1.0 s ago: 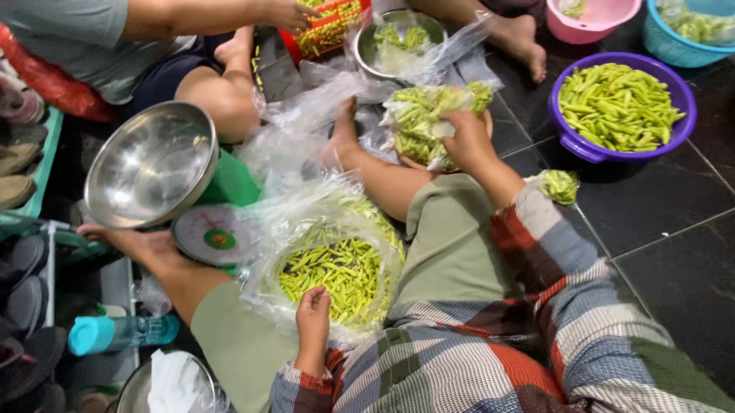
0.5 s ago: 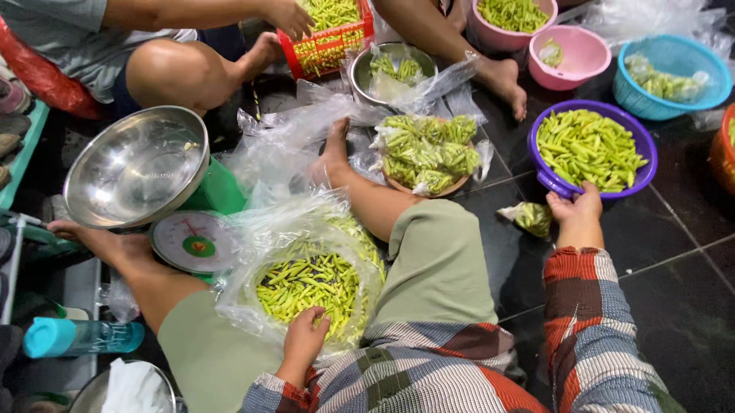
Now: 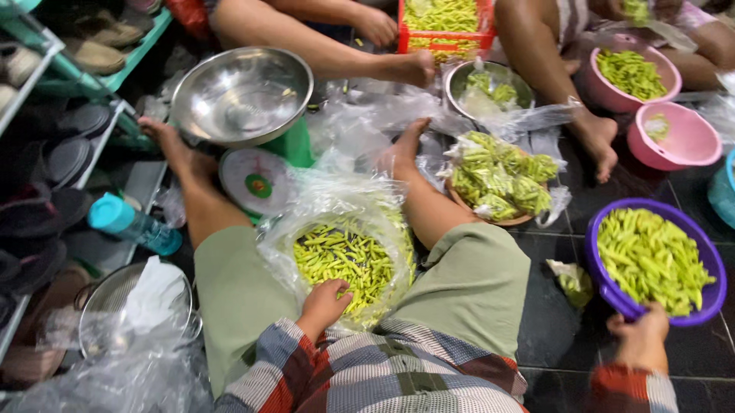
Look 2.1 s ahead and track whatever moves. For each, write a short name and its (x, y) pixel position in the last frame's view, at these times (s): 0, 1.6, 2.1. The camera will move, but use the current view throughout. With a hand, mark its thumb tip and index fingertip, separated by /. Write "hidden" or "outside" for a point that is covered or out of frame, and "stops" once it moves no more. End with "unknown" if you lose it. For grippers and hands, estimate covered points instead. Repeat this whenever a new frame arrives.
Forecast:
purple basket of green chilies: (655, 262) (532, 233) (325, 299)
left hand: (351, 292)/(348, 286) (288, 245)/(267, 229) (281, 243)/(278, 234)
right hand: (644, 298)/(642, 301) (503, 203)/(500, 193) (414, 303)/(398, 291)

